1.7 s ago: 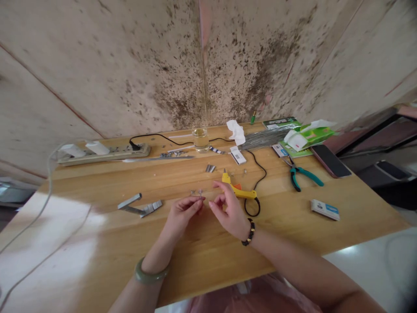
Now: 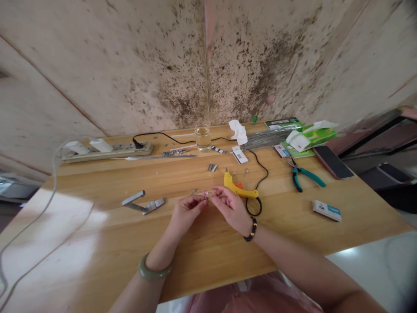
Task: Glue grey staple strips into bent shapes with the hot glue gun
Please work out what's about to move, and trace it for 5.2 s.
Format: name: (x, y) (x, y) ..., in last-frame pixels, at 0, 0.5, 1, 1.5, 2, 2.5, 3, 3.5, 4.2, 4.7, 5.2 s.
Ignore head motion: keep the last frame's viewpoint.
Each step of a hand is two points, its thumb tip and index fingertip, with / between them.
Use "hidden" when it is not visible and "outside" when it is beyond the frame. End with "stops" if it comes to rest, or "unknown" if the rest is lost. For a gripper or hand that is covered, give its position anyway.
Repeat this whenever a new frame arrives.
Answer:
small grey staple strip piece: (207, 195) (196, 188) (195, 190) (197, 191) (192, 193) (159, 203) (158, 205) (153, 202) (150, 200) (148, 212) hidden
left hand: (208, 203)/(208, 201) (201, 195)/(200, 194) (201, 195)/(200, 194) (202, 197)/(202, 195) (199, 198)/(199, 199) (165, 206)/(163, 204) (159, 206)/(159, 204) (157, 204)/(157, 202) (154, 203)/(154, 201) (151, 213)/(149, 210) (176, 238)/(178, 237)
right hand: (213, 198)/(210, 190) (213, 202)/(208, 195) (208, 212)/(201, 202) (204, 217)/(197, 208) (205, 217)/(198, 208) (206, 218)/(198, 209) (206, 218)/(199, 210) (206, 219)/(199, 211) (205, 219)/(198, 211) (206, 219)/(198, 211) (201, 216)/(207, 222)

